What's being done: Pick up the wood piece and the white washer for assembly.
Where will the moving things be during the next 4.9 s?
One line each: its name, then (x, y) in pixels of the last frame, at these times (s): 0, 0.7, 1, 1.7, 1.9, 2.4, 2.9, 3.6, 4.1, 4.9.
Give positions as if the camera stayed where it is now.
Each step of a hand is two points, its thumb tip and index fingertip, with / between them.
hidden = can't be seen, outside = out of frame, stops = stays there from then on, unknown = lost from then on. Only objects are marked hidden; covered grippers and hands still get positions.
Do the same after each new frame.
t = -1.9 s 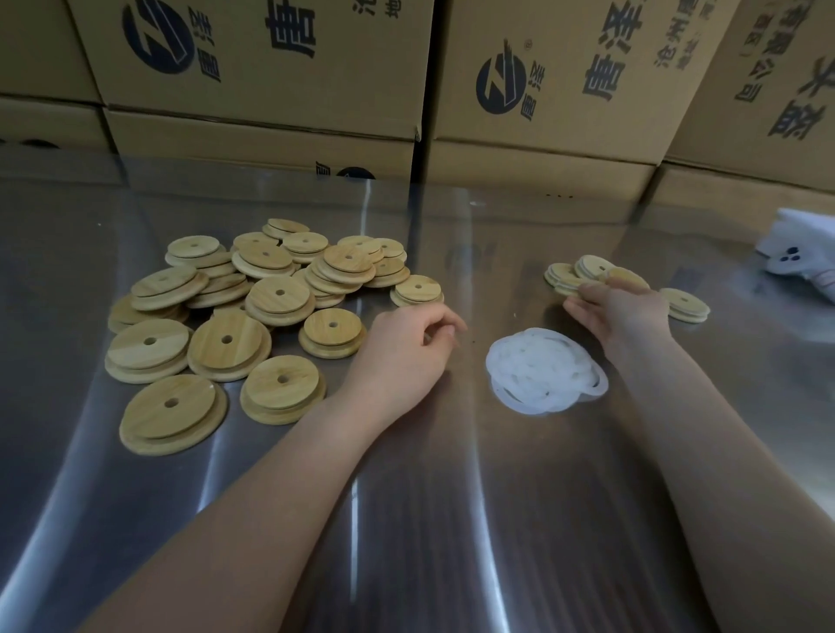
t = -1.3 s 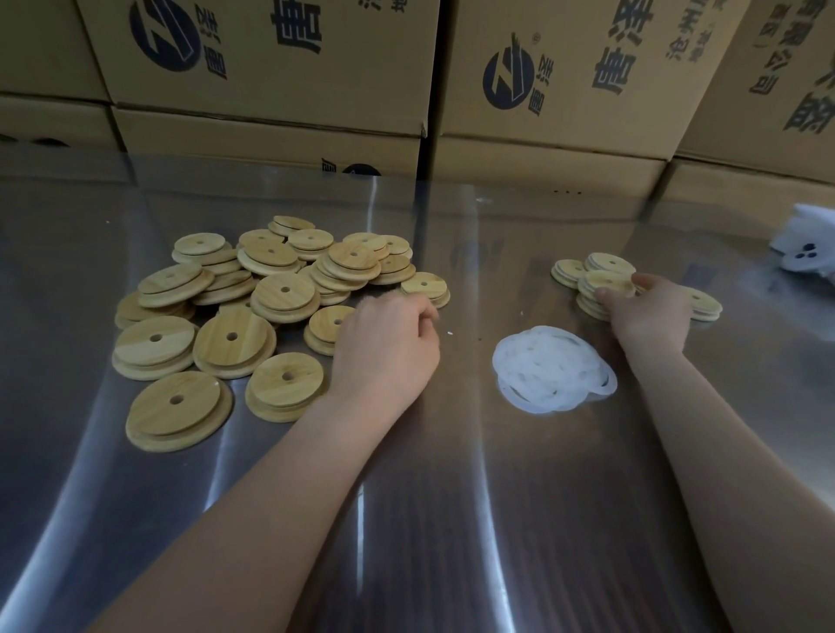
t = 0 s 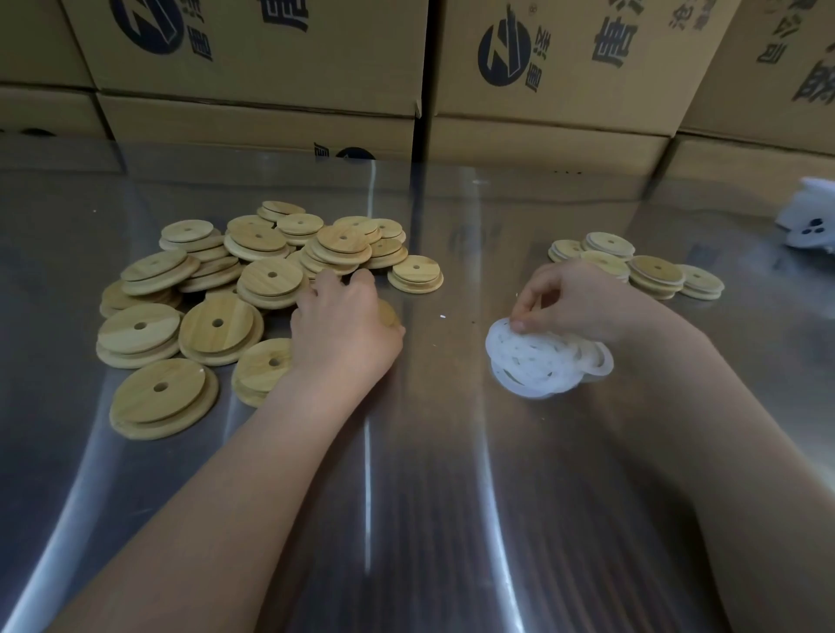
round bamboo lid with hole: (386, 315) (405, 290) (407, 289) (433, 296) (439, 297) (443, 294) (444, 293) (442, 287) (433, 281) (419, 276)
white silicone ring washer: (522, 334) (522, 317) (500, 296) (439, 313) (442, 303) (443, 299) (446, 296) (448, 294) (434, 290) (422, 278)
left hand: (400, 321)/(364, 281) (447, 276)/(394, 266) (438, 262)/(407, 266) (417, 254)/(443, 275) (448, 288)/(458, 272) (444, 296)/(450, 259) (438, 278)/(447, 254) (430, 273)/(454, 254) (436, 276)/(447, 248) (418, 272)/(409, 225)
right hand: (506, 325)/(514, 327) (508, 282)/(516, 292) (504, 261)/(508, 267) (454, 285)/(455, 281) (454, 276)/(457, 273) (454, 268)/(460, 267) (460, 264)/(463, 267) (464, 268)/(457, 266) (459, 273)/(443, 256) (453, 274)/(447, 262)

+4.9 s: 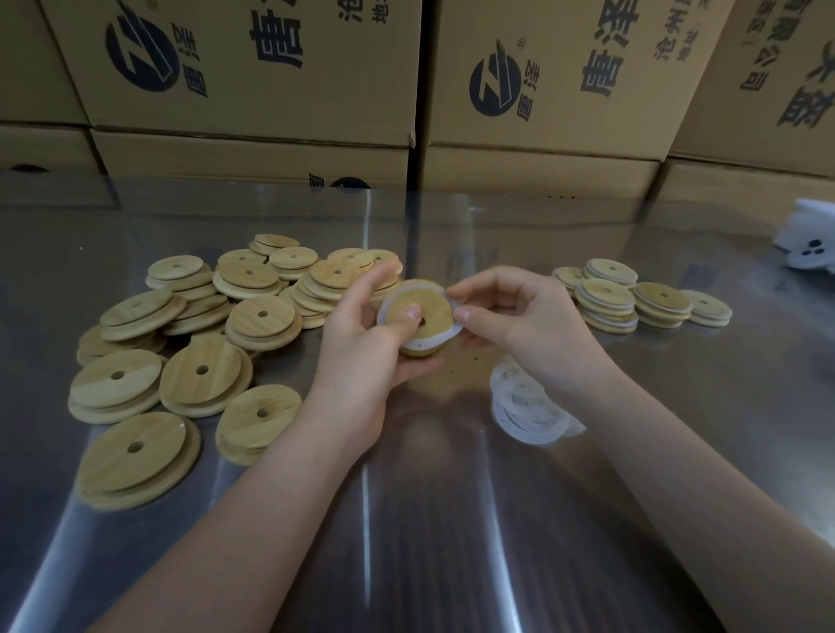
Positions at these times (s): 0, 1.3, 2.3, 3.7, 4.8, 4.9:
left hand: (417, 310)/(406, 260) (432, 323)/(431, 284) (439, 319)/(434, 289) (437, 314)/(438, 298) (428, 308)/(433, 284) (428, 309)/(436, 284)
right hand: (453, 311)/(447, 299) (451, 306)/(446, 307) (443, 314)/(440, 315) (457, 311)/(459, 311) stops

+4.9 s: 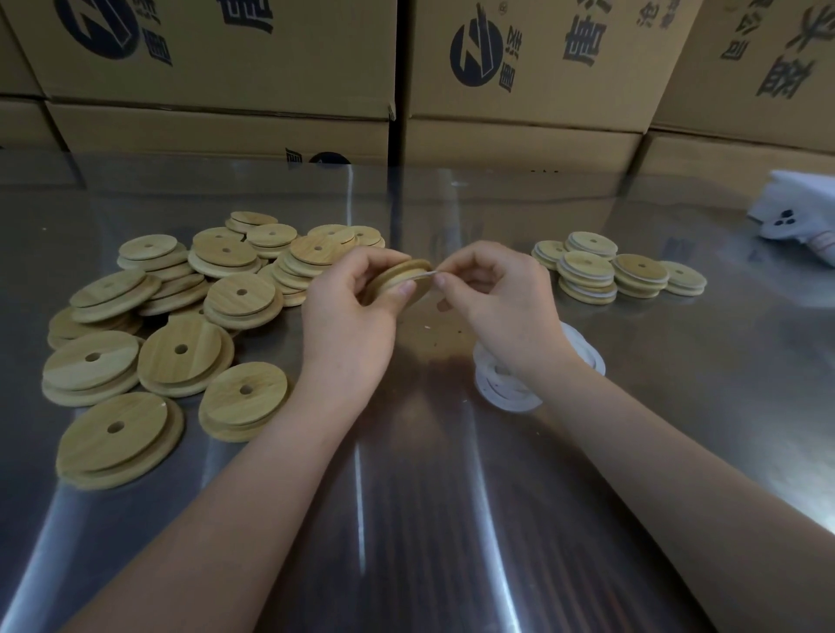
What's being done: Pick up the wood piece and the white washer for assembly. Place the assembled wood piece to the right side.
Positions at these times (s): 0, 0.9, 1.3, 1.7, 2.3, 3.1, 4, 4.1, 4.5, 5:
round bamboo lid with hole: (398, 281) (401, 288) (399, 288) (408, 302) (401, 307) (402, 294) (403, 311) (405, 311) (408, 296) (515, 237)
white silicone ring washer: (410, 281) (405, 289) (403, 290) (411, 302) (404, 307) (403, 294) (404, 315) (407, 315) (408, 296) (514, 240)
left hand: (410, 282)/(417, 256) (411, 279)/(417, 257) (410, 279)/(414, 253) (406, 275)/(413, 257) (413, 280)/(419, 265) (391, 274)/(396, 263) (419, 303)/(416, 271) (419, 303)/(416, 275) (409, 287)/(401, 266) (411, 298)/(420, 290)
right hand: (436, 276)/(438, 280) (437, 279)/(436, 279) (435, 278)/(432, 282) (439, 275)/(438, 283) (438, 283)/(439, 290) (437, 278)/(434, 285) (435, 287)/(436, 296) (435, 285)/(436, 293) (429, 289)/(426, 264) (536, 240)/(531, 219)

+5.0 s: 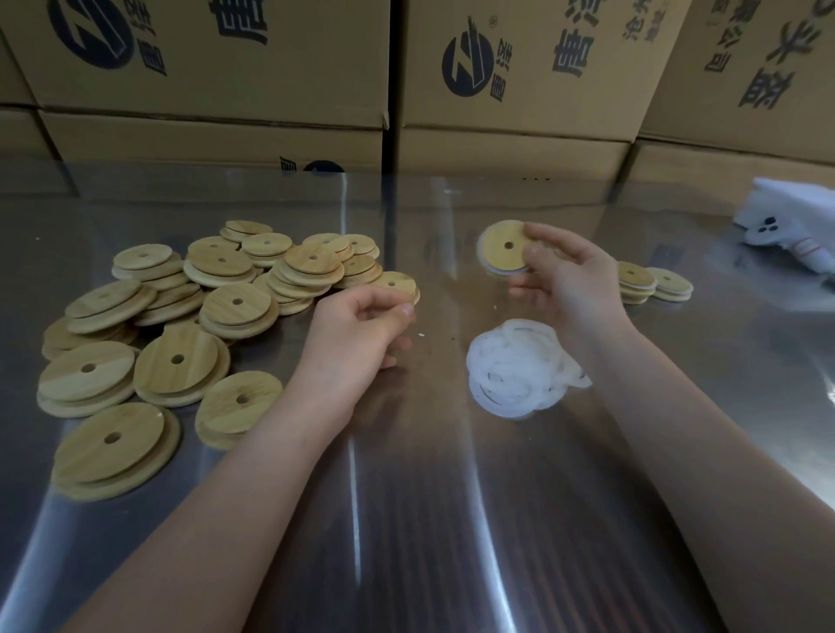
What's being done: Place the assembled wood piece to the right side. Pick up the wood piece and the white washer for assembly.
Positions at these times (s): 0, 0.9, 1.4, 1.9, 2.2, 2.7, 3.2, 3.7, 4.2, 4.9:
round bamboo lid with hole: (506, 247) (578, 256) stops
white silicone ring washer: (505, 249) (577, 260) stops
round bamboo lid with hole: (239, 308) (239, 308) (240, 306) (241, 304) (244, 302) (337, 275) (397, 313) (390, 318) (397, 314) (419, 316)
white silicone ring washer: hidden hidden hidden hidden (520, 340) (521, 340) (514, 319) (480, 298) (443, 318) (426, 320)
left hand: (405, 306)/(414, 299) (398, 313)/(420, 309) (306, 292)/(294, 255) (267, 317)/(241, 281) (262, 318)/(246, 270) (378, 274)/(316, 236) (433, 297)/(385, 292) (384, 306)/(393, 293) (370, 267)/(404, 281) (423, 324)/(428, 264)
right hand: (527, 249)/(522, 229) (605, 259)/(600, 251) (542, 267)/(517, 265) (513, 322)/(490, 331) (515, 320)/(507, 323) (513, 323)/(504, 326) (506, 298)/(502, 298) (496, 273)/(491, 275) (452, 288)/(454, 291) (434, 285)/(434, 287)

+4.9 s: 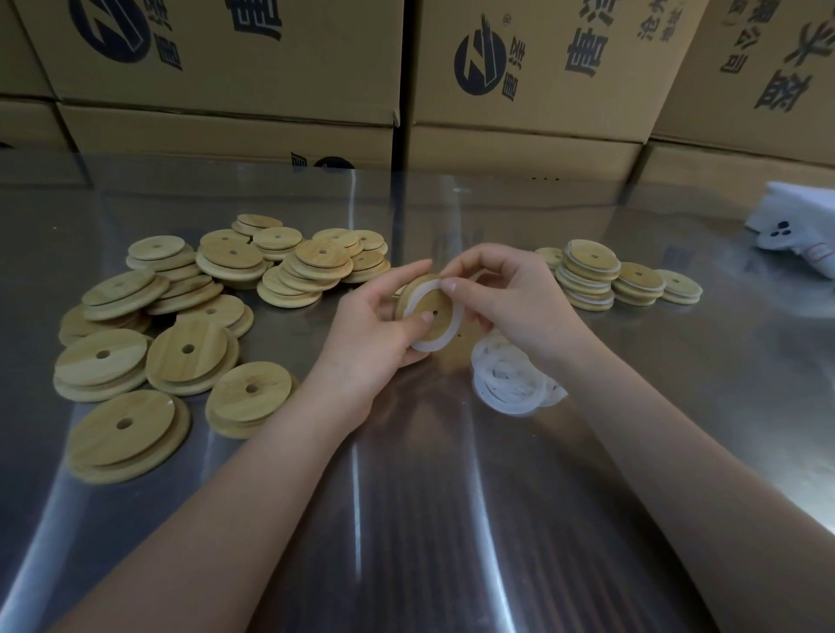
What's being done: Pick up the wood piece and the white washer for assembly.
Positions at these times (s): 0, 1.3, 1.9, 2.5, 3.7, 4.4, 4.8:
round bamboo lid with hole: (427, 311) (423, 304) (429, 303) (403, 297) (395, 297) (399, 296) (409, 287)
white silicone ring washer: (433, 316) (432, 310) (436, 307) (409, 298) (403, 304) (406, 304) (418, 301)
left hand: (430, 320)/(437, 260) (427, 309)/(439, 254) (424, 300)/(445, 250) (419, 291)/(419, 260) (416, 288)/(418, 258) (405, 295)/(421, 264) (410, 299)/(424, 261)
right hand: (441, 281)/(441, 283) (452, 276)/(451, 282) (455, 276)/(455, 279) (434, 291)/(436, 295) (431, 296)/(433, 298) (430, 289)/(434, 293) (444, 289)/(443, 293)

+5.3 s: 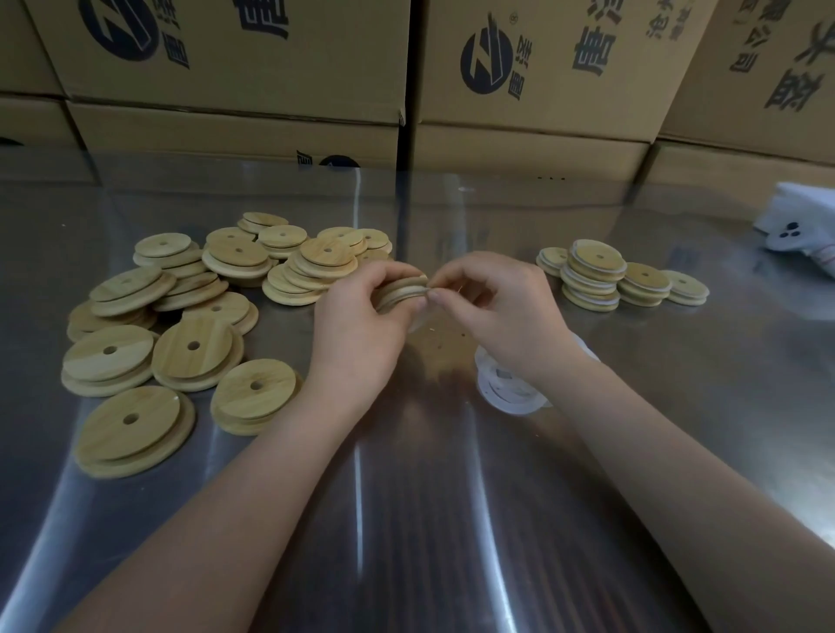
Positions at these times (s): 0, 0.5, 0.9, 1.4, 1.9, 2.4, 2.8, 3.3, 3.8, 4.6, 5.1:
white silicone ring washer: (410, 304) (416, 303) (427, 305) (416, 304) (421, 302) (425, 305) (414, 299) (407, 285) (411, 289) (415, 287) (418, 287)
left hand: (425, 297)/(422, 268) (420, 284)/(417, 270) (429, 294)/(427, 278) (420, 284)/(425, 267) (424, 287)/(424, 272) (433, 297)/(436, 282) (430, 294)/(427, 267) (419, 278)/(419, 264) (425, 281)/(422, 267) (406, 276)/(422, 271) (404, 273)/(420, 275)
right hand: (434, 292)/(434, 291) (441, 287)/(443, 290) (452, 292)/(454, 292) (434, 297)/(435, 295) (440, 293)/(442, 301) (448, 298)/(444, 300) (437, 293)/(435, 296) (438, 293)/(434, 295) (442, 289)/(438, 292) stops

